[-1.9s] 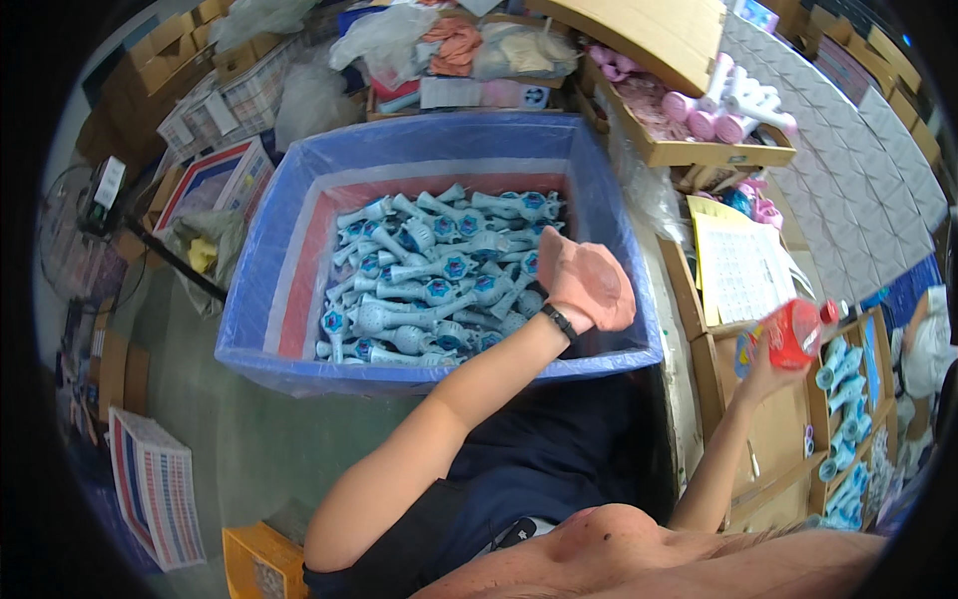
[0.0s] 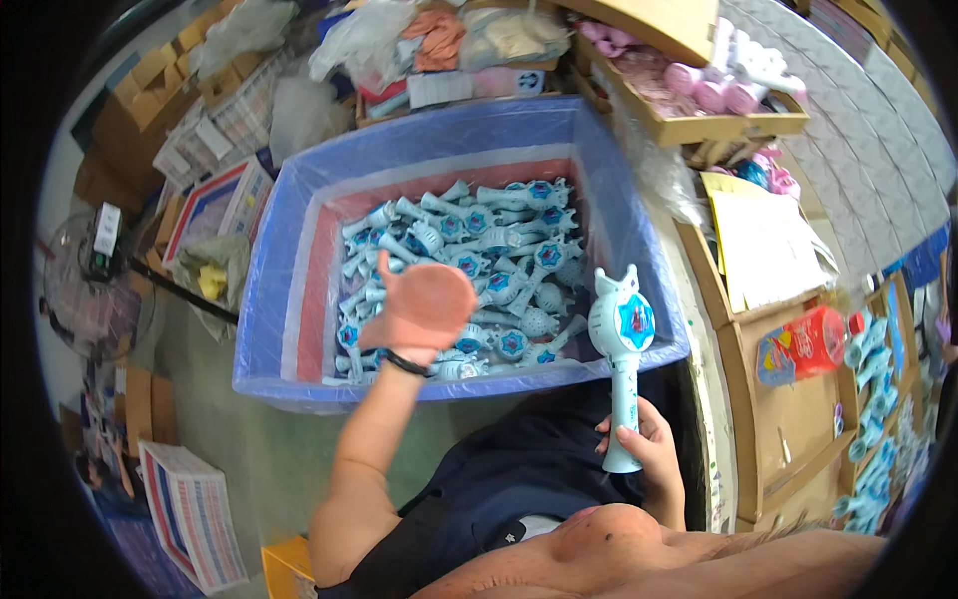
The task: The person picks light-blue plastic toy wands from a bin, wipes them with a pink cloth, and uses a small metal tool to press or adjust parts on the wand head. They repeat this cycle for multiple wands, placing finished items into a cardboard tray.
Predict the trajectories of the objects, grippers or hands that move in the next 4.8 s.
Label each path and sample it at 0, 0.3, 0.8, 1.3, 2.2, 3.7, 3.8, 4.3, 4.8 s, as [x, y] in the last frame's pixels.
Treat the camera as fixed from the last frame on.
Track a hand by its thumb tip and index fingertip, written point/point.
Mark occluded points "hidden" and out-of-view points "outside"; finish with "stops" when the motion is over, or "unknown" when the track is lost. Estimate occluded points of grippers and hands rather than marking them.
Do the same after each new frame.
pink cloth: [424, 307] [549, 352] [570, 377] [582, 394] [616, 390] [628, 442] [610, 428] [618, 429] [597, 432]
light-blue toy wand: [623, 353] [597, 364] [606, 380] [611, 360] [616, 460] [636, 462] [623, 453] [650, 409] [646, 406]
left hand: [385, 256]/[440, 275] [592, 332]/[602, 321] [617, 381]/[626, 364] [645, 366]/[627, 349] [651, 420]/[652, 411] [677, 431]/[690, 432] [657, 410]/[655, 404] [649, 411]/[673, 398] [654, 448]/[650, 447]
right hand: [612, 430]/[611, 398] [591, 426]/[614, 418] [582, 435]/[602, 422] [585, 426]/[608, 422] [611, 514]/[630, 504] [648, 451]/[665, 445] [645, 455]/[663, 444] [606, 498]/[598, 483] [640, 465]/[661, 421]

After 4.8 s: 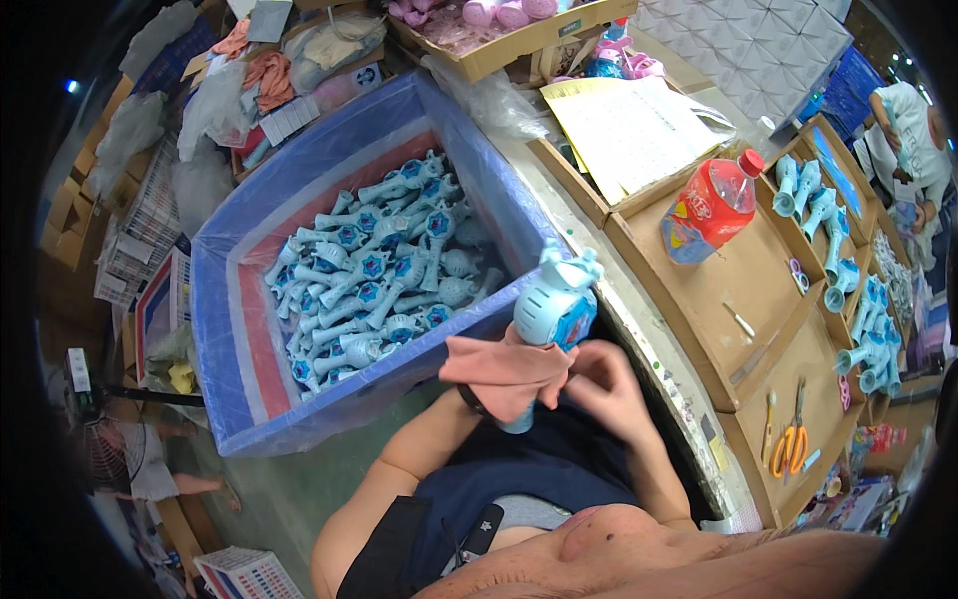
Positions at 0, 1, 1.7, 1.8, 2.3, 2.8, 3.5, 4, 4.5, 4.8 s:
pink cloth: [507, 371] [568, 411] [554, 396] [551, 388] [551, 383] [546, 382] [516, 339] [549, 342] [573, 362] [583, 369]
light-blue toy wand: [548, 329] [629, 338] [623, 346] [621, 344] [604, 350] [594, 340] [543, 274] [583, 315] [614, 332] [627, 341]
left hand: [573, 369]/[571, 369] [601, 419]/[605, 414] [591, 392]/[590, 408] [591, 376]/[593, 392] [600, 370]/[600, 385] [602, 391]/[597, 388] [524, 299]/[525, 283] [616, 344]/[604, 343] [633, 356]/[631, 342] [639, 368]/[640, 360]
right hand: [568, 390]/[579, 339] [705, 269]/[664, 235] [692, 289]/[653, 247] [685, 294]/[655, 250] [650, 287]/[635, 259] [682, 328]/[655, 304] [556, 389]/[573, 352] [591, 393]/[564, 388] [584, 421]/[577, 399] [580, 430]/[580, 406]

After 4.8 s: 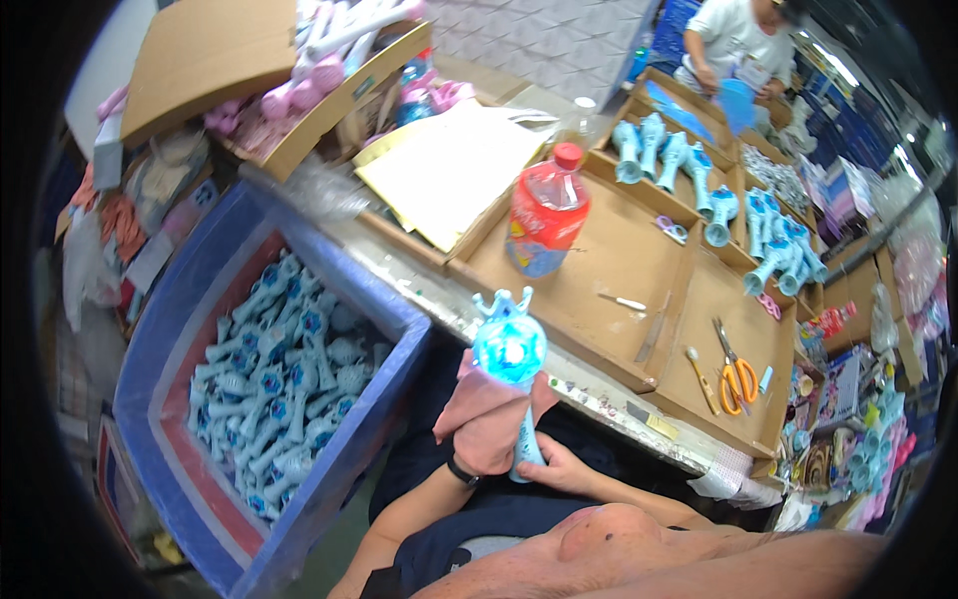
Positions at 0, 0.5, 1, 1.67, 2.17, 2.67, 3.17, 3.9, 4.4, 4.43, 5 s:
pink cloth: [486, 415] [487, 386] [250, 436] [228, 455] [214, 452] [236, 444] [383, 410] [384, 434] [361, 446] [356, 456] [369, 397]
light-blue toy wand: [513, 374] [639, 298] [726, 193] hidden hidden hidden [709, 181] stops
light-blue toy wand: hidden hidden hidden hidden hidden [275, 323] [433, 407] [440, 408] [432, 440] [427, 450] [428, 416]
left hand: [540, 391]/[536, 384] [440, 334]/[497, 359] [225, 440]/[228, 417] [205, 430]/[210, 438] [180, 435]/[192, 394] [244, 414]/[242, 422] [394, 365]/[415, 364] [367, 386]/[382, 366] [389, 401]/[386, 371] [373, 410]/[377, 376] [348, 365]/[394, 348]
right hand: [515, 467]/[506, 444] [651, 389]/[612, 380] [747, 182]/[738, 185] [344, 386]/[339, 377] [359, 398]/[336, 377] [285, 363]/[278, 325] [486, 449]/[466, 411] [473, 459]/[473, 438] [461, 492]/[464, 479] [464, 501]/[468, 489] [439, 477]/[448, 467]

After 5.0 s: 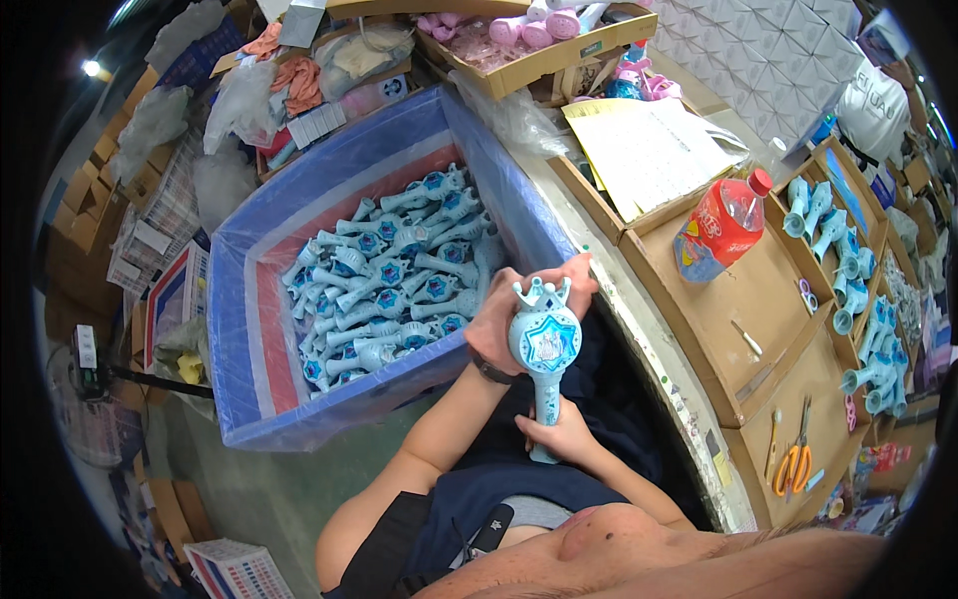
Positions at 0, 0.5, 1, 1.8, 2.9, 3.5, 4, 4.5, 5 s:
pink cloth: [506, 314] [514, 318] [540, 342] [518, 333] [513, 340] [534, 365] [540, 367] [570, 415] [573, 410]
light-blue toy wand: [545, 356] [561, 370] [574, 398] [567, 395] [567, 362] [568, 338] [574, 338] [646, 350] [648, 361]
left hand: [501, 278]/[551, 281] [575, 322]/[581, 317] [578, 346]/[572, 341] [565, 331]/[555, 335] [576, 325]/[587, 315] [518, 337]/[597, 320] [590, 391]/[609, 371] [615, 415]/[621, 411] [624, 433]/[625, 419]
right hand: [518, 418]/[529, 414] [559, 429]/[573, 412] [572, 459]/[583, 445] [570, 457]/[585, 439] [589, 413]/[602, 393] [576, 431]/[557, 418] [593, 395]/[595, 364] [684, 299]/[669, 279] [713, 303]/[678, 281]

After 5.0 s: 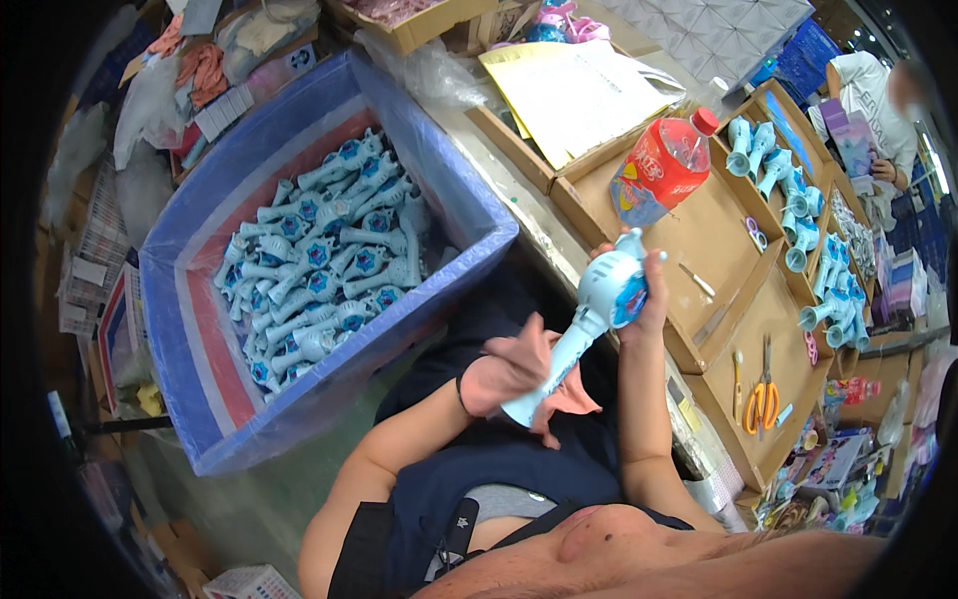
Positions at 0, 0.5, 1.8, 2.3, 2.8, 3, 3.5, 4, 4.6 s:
pink cloth: [524, 377] [507, 356] [568, 368] [578, 378] [567, 380] [559, 381] [558, 381] [581, 373] [566, 377]
light-blue toy wand: [596, 314] [600, 306] [611, 359] [619, 363] [610, 365] [602, 367] [601, 368] [619, 361] [609, 364]
small flat metal blade: hidden hidden hidden [699, 357] [690, 344] [691, 343] [694, 337] [701, 335] [692, 352]
left hand: [582, 395]/[581, 379] [560, 395]/[551, 375] [624, 386]/[619, 389] [636, 387]/[632, 388] [623, 392]/[624, 388] [612, 395]/[613, 393] [617, 395]/[611, 388] [633, 362]/[632, 375] [623, 391]/[622, 385]
right hand: [660, 249]/[619, 227] [651, 239]/[631, 223] [650, 430]/[674, 414] [702, 372]/[707, 369] [698, 348]/[703, 351] [698, 349]/[704, 351] [699, 350]/[704, 352] [701, 347]/[709, 349] [705, 353]/[715, 354]

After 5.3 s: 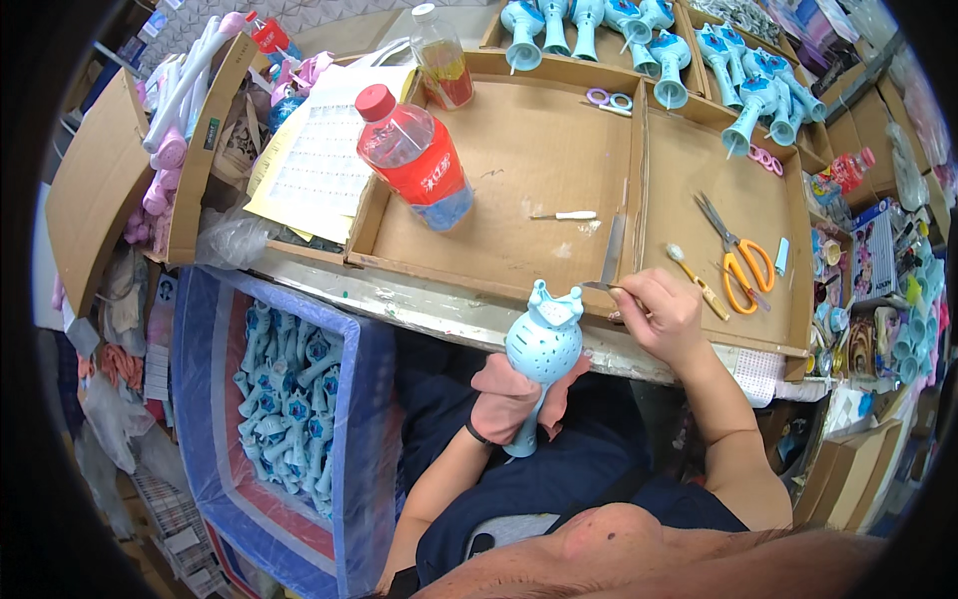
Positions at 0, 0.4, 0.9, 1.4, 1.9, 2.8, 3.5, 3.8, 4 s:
light-blue toy wand: [542, 355] [545, 351] [549, 362] [551, 371] [551, 347] [556, 345] [561, 346] [560, 363] [556, 341]
small flat metal blade: [600, 286] [600, 299] [614, 338] [610, 374] [587, 323] [580, 313] [597, 307] [611, 332] [627, 284]
left hand: [520, 351]/[567, 354] [572, 371]/[568, 364] [544, 379]/[528, 344] [550, 390]/[519, 334] [564, 373]/[534, 340] [571, 384]/[527, 324] [571, 385]/[520, 322] [555, 391]/[532, 337] [572, 375]/[543, 338]
right hand: [611, 304]/[620, 301] [612, 315]/[608, 315] [623, 323]/[603, 333] [629, 341]/[607, 358] [596, 319]/[598, 309] [601, 309]/[605, 307] [605, 317]/[600, 311] [616, 323]/[600, 319] [629, 296]/[622, 290]

